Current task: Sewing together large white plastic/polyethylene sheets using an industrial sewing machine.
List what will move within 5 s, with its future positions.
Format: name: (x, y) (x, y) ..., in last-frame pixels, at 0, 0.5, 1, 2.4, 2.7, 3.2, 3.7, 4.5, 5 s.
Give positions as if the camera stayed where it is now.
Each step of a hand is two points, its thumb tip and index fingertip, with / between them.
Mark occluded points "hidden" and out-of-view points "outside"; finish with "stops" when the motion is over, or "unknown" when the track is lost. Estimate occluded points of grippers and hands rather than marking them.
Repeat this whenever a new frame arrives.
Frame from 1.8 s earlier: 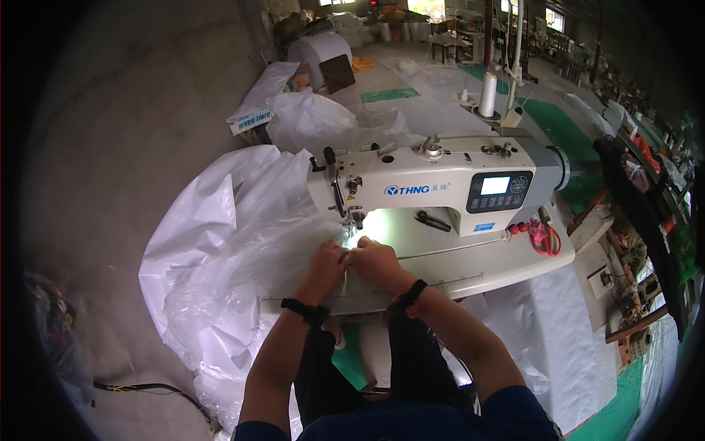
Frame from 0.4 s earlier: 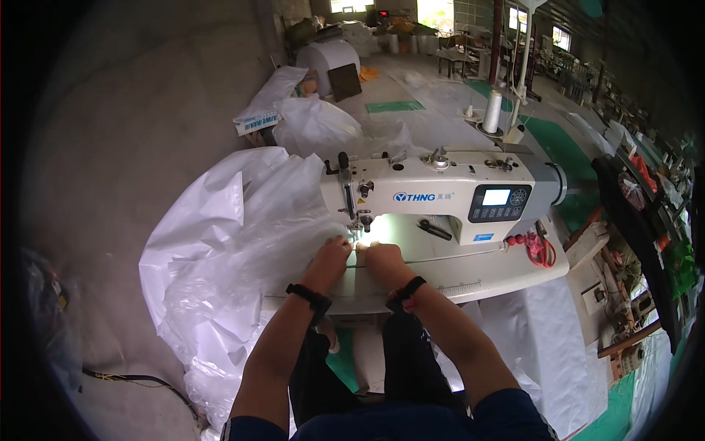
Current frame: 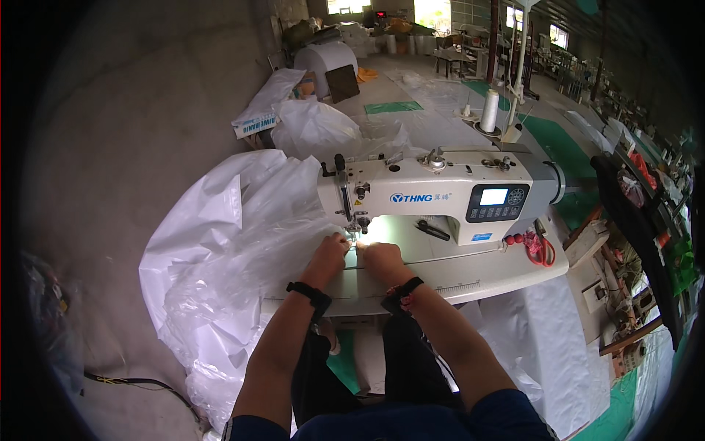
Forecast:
large white sheet with translucent plastic liner: (231, 259) (223, 254) (221, 277) (248, 317) (245, 323) (255, 321) (249, 329) (250, 322) (251, 311)
left hand: (343, 252)/(351, 245) (293, 268)/(287, 257) (313, 347)/(312, 335) (153, 378)/(152, 375) (259, 310)/(250, 292) (268, 281)/(264, 277) (348, 350)/(344, 350) (342, 284)/(353, 279) (273, 306)/(263, 288)
right hand: (367, 255)/(365, 252) (366, 271)/(360, 266) (299, 380)/(289, 361) (325, 363)/(323, 364) (333, 368)/(332, 366) (353, 355)/(349, 357) (354, 341)/(349, 344) (364, 335)/(360, 314) (363, 316)/(363, 294)

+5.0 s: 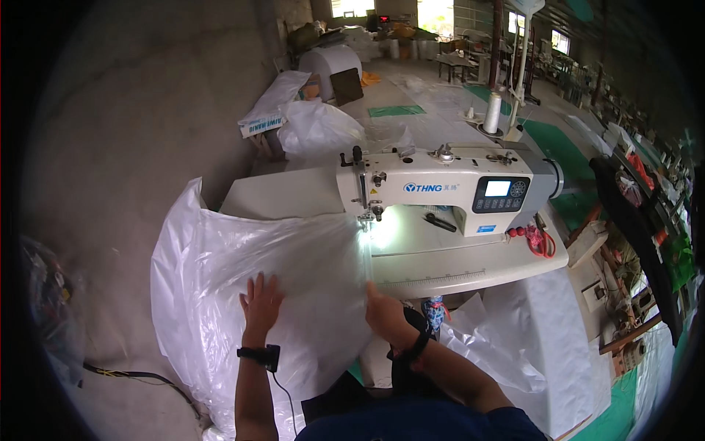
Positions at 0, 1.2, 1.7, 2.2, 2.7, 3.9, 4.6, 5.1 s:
large white sheet with translucent plastic liner: (262, 300) (259, 274) (278, 300) (274, 313) (277, 321) (261, 320) (255, 306) (257, 292)
left hand: (284, 296)/(274, 278) (267, 284)/(256, 266) (259, 262)/(254, 249) (344, 350)/(331, 338) (367, 352)/(363, 350) (385, 405)/(390, 398) (362, 398)/(370, 391) (349, 381)/(361, 376)
right hand: (373, 304)/(373, 283) (318, 336)/(315, 330) (394, 412)/(391, 417) (393, 372)/(384, 369) (377, 360)/(369, 356) (379, 360)/(369, 343) (368, 310)/(364, 292) (372, 284)/(371, 267)

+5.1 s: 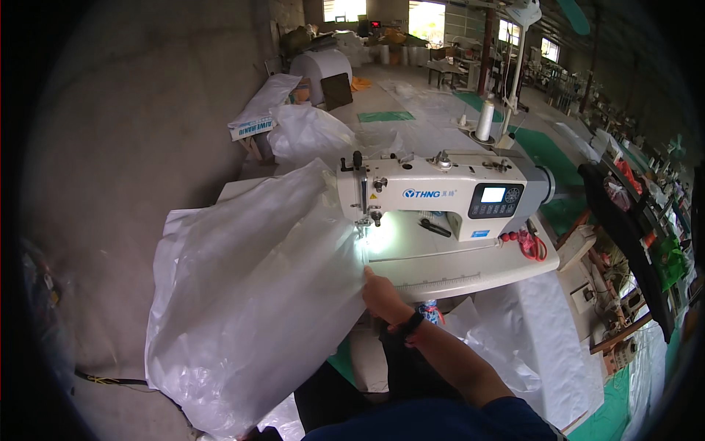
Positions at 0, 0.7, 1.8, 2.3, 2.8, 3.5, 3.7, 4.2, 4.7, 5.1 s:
large white sheet with translucent plastic liner: (253, 298) (254, 289) (263, 285) (265, 279) (255, 276) (242, 275) (243, 274) (239, 280) (250, 270) (250, 270)
black thread snips: (435, 227) (435, 227) (435, 227) (435, 227) (435, 227) (388, 252) (364, 251) (345, 235) (417, 237) (452, 239)
left hand: (349, 385)/(359, 380) (352, 383)/(361, 376) (365, 291)/(366, 294) (363, 268)/(362, 263) (365, 263)/(362, 254) (345, 257)/(342, 250) (337, 247)/(334, 243) (315, 245)/(316, 243) (310, 274)/(307, 256) outside
right hand: (368, 289)/(366, 272) (364, 261)/(367, 251) (366, 277)/(373, 277) (365, 292)/(365, 282) (413, 246)/(417, 240) (388, 261)/(394, 257) (366, 263)/(373, 260) (353, 253)/(355, 245) (416, 249)/(419, 245) (373, 296)/(374, 289)

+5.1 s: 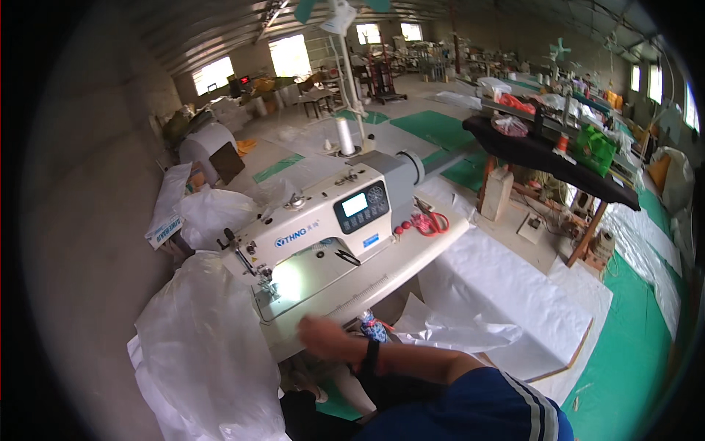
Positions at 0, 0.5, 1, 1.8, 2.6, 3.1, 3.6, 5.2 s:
large white sheet with translucent plastic liner: (209, 353) (209, 353) (209, 353) (191, 409) (135, 402) (156, 369) (165, 368) (191, 415)
left hand: outside outside outside outside (223, 432)/(229, 440) (250, 412)/(254, 430) (279, 436)/(280, 436) (134, 396)/(120, 389)
right hand: (312, 338)/(310, 331) (323, 423)/(318, 415) (306, 421)/(305, 402) (223, 429)/(219, 421) (66, 329)/(64, 343) (112, 242)/(105, 239) (153, 260)/(147, 250) (258, 393)/(253, 388)

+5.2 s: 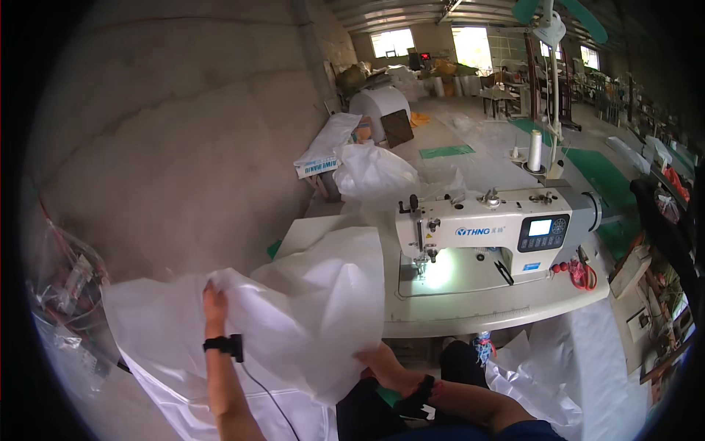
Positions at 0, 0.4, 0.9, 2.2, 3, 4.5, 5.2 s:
large white sheet with translucent plastic liner: (270, 331) (293, 335) (285, 337) (304, 345) (333, 348) (336, 333) (351, 321)
white woven plastic sheet: (529, 386) (529, 386) (529, 386) (529, 386) (529, 386) (586, 377) (600, 376)
left hand: (224, 288)/(212, 275) (353, 297)/(348, 280) (355, 287)/(352, 288) (370, 311)/(364, 291) (408, 290)/(406, 277) (395, 287)/(391, 271) (389, 285)/(384, 271)
right hand: (358, 349)/(355, 342) (356, 380)/(357, 355) (355, 370)/(356, 378) (367, 381)/(358, 384) (415, 410)/(407, 403) (637, 378)/(633, 379) (633, 397)/(640, 399)

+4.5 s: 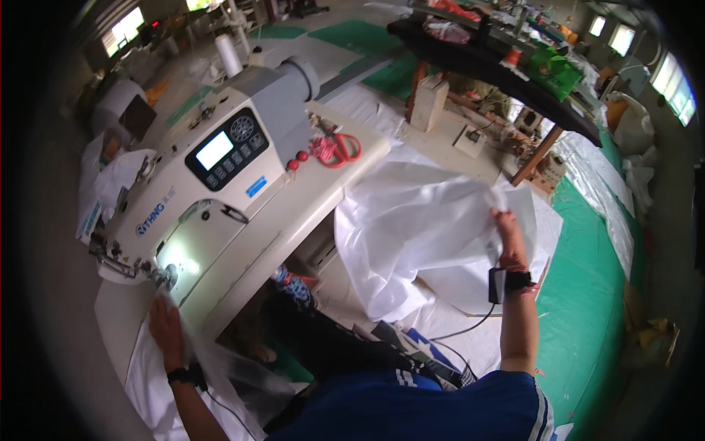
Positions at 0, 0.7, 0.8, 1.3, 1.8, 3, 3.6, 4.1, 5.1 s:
large white sheet with translucent plastic liner: (182, 391) (182, 368) (179, 369) (181, 363) (175, 371) outside outside outside hidden
white woven plastic sheet: (424, 237) (442, 225) (438, 222) (447, 233) (434, 223) hidden (131, 384) (137, 406) (159, 421)
left hand: (172, 311)/(159, 299) (170, 311)/(158, 302) (169, 313)/(157, 304) (172, 313)/(159, 301) (173, 318)/(159, 307) outside unknown
right hand: (496, 208)/(491, 206) (509, 223)/(522, 219) (506, 212)/(513, 210) (510, 235)/(528, 229) (406, 205)/(388, 172) unknown

